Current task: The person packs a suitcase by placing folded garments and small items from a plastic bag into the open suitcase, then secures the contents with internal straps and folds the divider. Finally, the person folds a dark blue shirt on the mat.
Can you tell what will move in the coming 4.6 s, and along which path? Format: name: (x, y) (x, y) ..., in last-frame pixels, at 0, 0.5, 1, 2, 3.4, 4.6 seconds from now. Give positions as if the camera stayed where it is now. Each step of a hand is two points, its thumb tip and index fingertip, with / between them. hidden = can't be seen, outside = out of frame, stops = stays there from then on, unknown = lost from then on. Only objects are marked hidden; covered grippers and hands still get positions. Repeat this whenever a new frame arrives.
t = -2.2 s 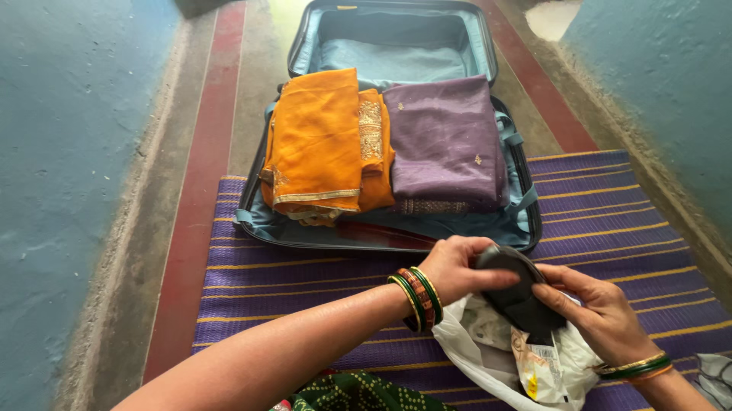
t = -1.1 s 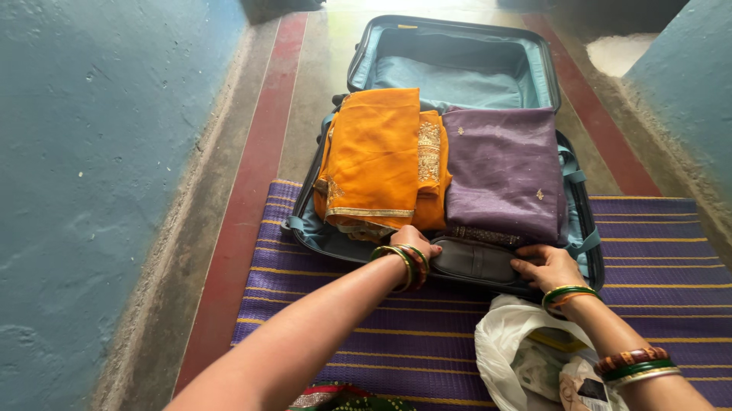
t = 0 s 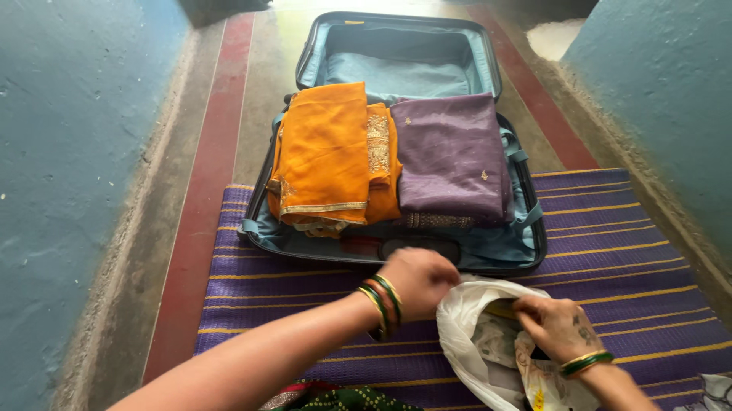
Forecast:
yellow-framed mirror: (502, 308) (507, 301) (523, 300) (497, 238) (460, 248) (460, 248)
white plastic bag: (503, 348) (515, 344) (507, 356) (520, 340) (520, 340) (505, 349)
left hand: (445, 285)/(454, 283) (477, 313)/(465, 307) (496, 303)/(481, 273) (423, 254)/(402, 270) (420, 260)/(404, 272) (448, 314)/(449, 291)
right hand: (521, 314)/(517, 304) (522, 305)/(525, 280) (536, 300)/(535, 286) (523, 242)/(528, 234) (510, 235)/(511, 228) (528, 299)/(540, 284)

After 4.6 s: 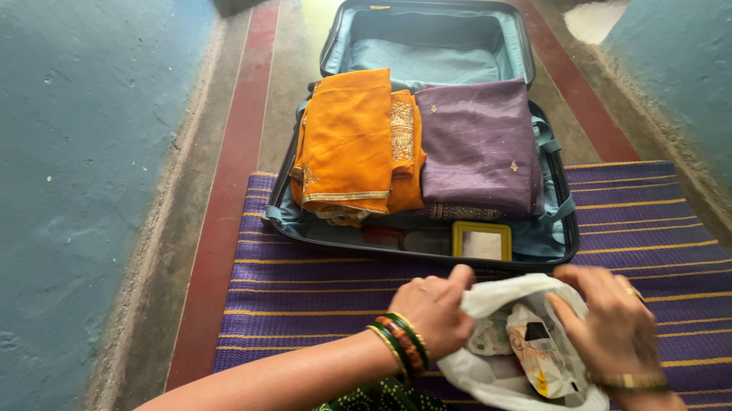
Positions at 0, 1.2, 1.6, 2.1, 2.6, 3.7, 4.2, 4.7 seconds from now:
soap bar in white and orange wrapper: (539, 352) (552, 339) (517, 329) (489, 314) (496, 320) (483, 326) (489, 314) (493, 288)
white plastic bag: (520, 346) (504, 343) stops
left hand: (462, 309)/(464, 285) (516, 307)/(499, 303) (500, 301)/(491, 293) (479, 283)/(464, 275) (480, 279)/(464, 278) (476, 287)/(475, 290) (465, 278)/(471, 286) (470, 263)/(472, 260)
right hand: (547, 297)/(560, 281) (555, 347)/(531, 298) (554, 295)/(515, 284) (520, 339)/(516, 294) (505, 309)/(511, 296) (489, 300)/(492, 286) (503, 269)/(509, 264) (536, 249)/(538, 245)

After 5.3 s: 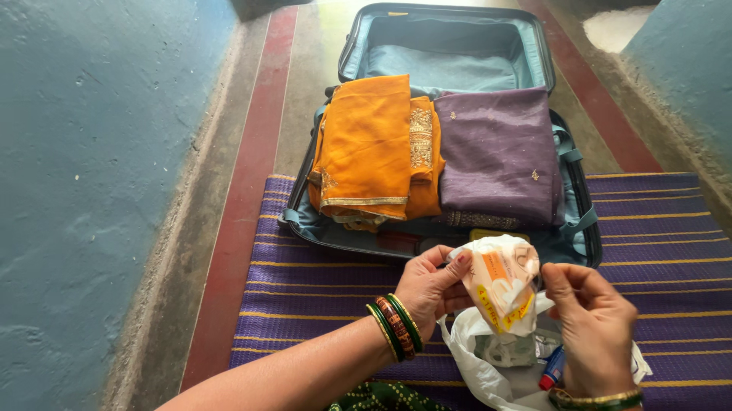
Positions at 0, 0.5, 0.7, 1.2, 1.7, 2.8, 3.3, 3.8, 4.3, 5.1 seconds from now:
soap bar in white and orange wrapper: (501, 282) (489, 298) (502, 283) (495, 288) (481, 269) (471, 275) (496, 235) (429, 249) (408, 245) (411, 232)
white plastic bag: (535, 363) (535, 363) (535, 363) (535, 363) (535, 363) (535, 363) (535, 363) (535, 363) (535, 363) (506, 359)
left hand: (464, 251)/(469, 260) (486, 256)/(473, 256) (463, 248)/(442, 245) (499, 298)/(502, 288) (465, 254)/(481, 251) (445, 238)/(484, 252) (442, 234)/(436, 206) (398, 273)/(392, 268) (392, 271)/(392, 257) (403, 291)/(407, 274)
right hand: (549, 266)/(547, 265) (511, 294)/(490, 281) (519, 295)/(512, 282) (522, 289)/(502, 280) (488, 295)/(484, 269) (493, 288)/(486, 277) (503, 249)/(493, 237) (442, 245)/(429, 237) (415, 242)/(416, 223) (518, 277)/(519, 272)

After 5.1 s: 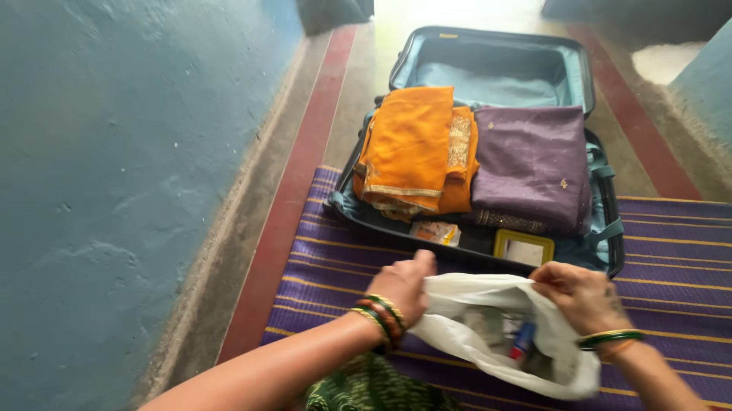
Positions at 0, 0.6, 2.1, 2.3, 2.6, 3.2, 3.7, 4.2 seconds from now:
greenish packet wrapped in white plastic: (485, 325) hidden (410, 248) (408, 247) (409, 255) (397, 234) (388, 236) (385, 233)
white plastic bag: (503, 333) (413, 321) (405, 317) stops
left hand: (419, 286)/(423, 270) (411, 303)/(418, 284) (391, 233)/(411, 251) (412, 249)/(415, 241) (406, 243)/(414, 244) (391, 232)/(389, 215) (366, 226)/(366, 224) (365, 244)/(363, 239)
right hand: (530, 284)/(531, 279) (424, 309)/(419, 288) (429, 281)/(430, 242) (422, 280)/(421, 247) (428, 259)/(429, 261) (416, 235)/(415, 235) (396, 235)/(403, 233) (406, 240)/(407, 229)

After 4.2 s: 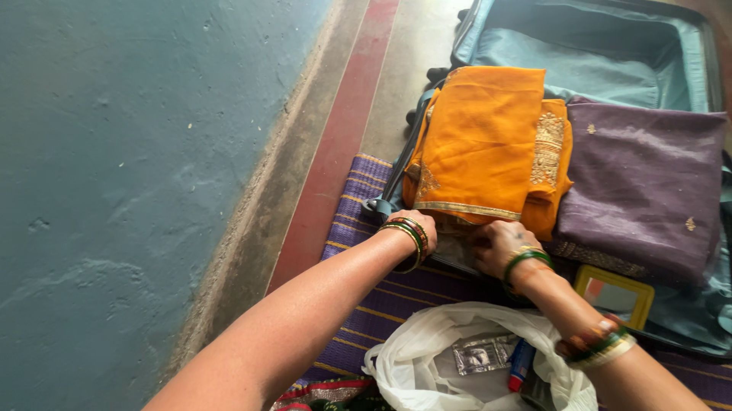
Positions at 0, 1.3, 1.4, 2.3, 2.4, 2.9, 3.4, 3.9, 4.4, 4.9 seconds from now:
white and silver shampoo sachets: (482, 355) (511, 310) (513, 302) (535, 271) (576, 263) (588, 279) (558, 287) (565, 294) stops
small red and blue toothpaste tube: (520, 364) (520, 364) (520, 364) (520, 364) (520, 364) (520, 364) (520, 364) (520, 364) (505, 375) (509, 319)
left hand: (423, 251)/(420, 242) (476, 246)/(483, 272) (482, 252)/(489, 278) (506, 279)/(506, 274) (502, 279)/(498, 268) (501, 311)/(506, 279) (485, 313)/(503, 278) (483, 314)/(503, 276) (477, 315)/(499, 273) (502, 289)/(503, 274)
right hand: (475, 255)/(476, 240) (514, 288)/(505, 286) (522, 278)/(513, 276) (553, 280)/(553, 256) (590, 273)/(591, 254) (601, 282)/(602, 270) (575, 282)/(562, 273) (578, 261)/(583, 251) (512, 371)/(504, 370) (517, 325)/(512, 309)

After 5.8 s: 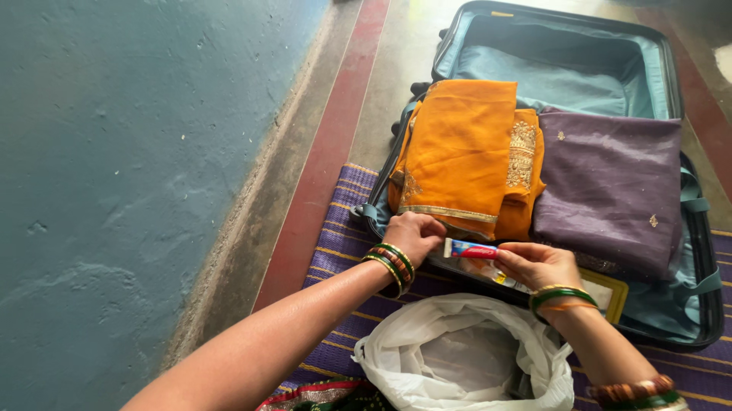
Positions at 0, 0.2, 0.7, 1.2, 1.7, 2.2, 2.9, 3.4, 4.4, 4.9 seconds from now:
small red and blue toothpaste tube: (472, 250) (452, 242) (428, 251) stops
small bottle with green cap: (523, 386) (523, 386) (523, 386) (523, 386) (523, 386) (523, 386) (524, 373) (507, 346) (498, 310) (508, 321)
white plastic bag: (463, 356) (463, 356) (463, 356) (463, 356) (474, 371) (474, 364) (483, 354) (454, 329) (490, 365) (490, 365)
left hand: (439, 237)/(443, 229) (415, 221)/(420, 217) (402, 236)/(407, 238) (403, 240)/(412, 241) (472, 322)/(473, 323) (499, 329)/(497, 328) (488, 331)/(485, 325) (499, 353)/(475, 343) (451, 285)/(465, 320) (467, 295)/(471, 320)
right hand: (504, 252)/(500, 246) (483, 246)/(479, 241) (451, 248)/(449, 245) (451, 249)/(457, 243) (505, 347)/(498, 334) (529, 348)/(515, 324) (535, 366)/(523, 344) (496, 368)/(496, 326) (534, 325)/(530, 303) (542, 339)/(540, 304)

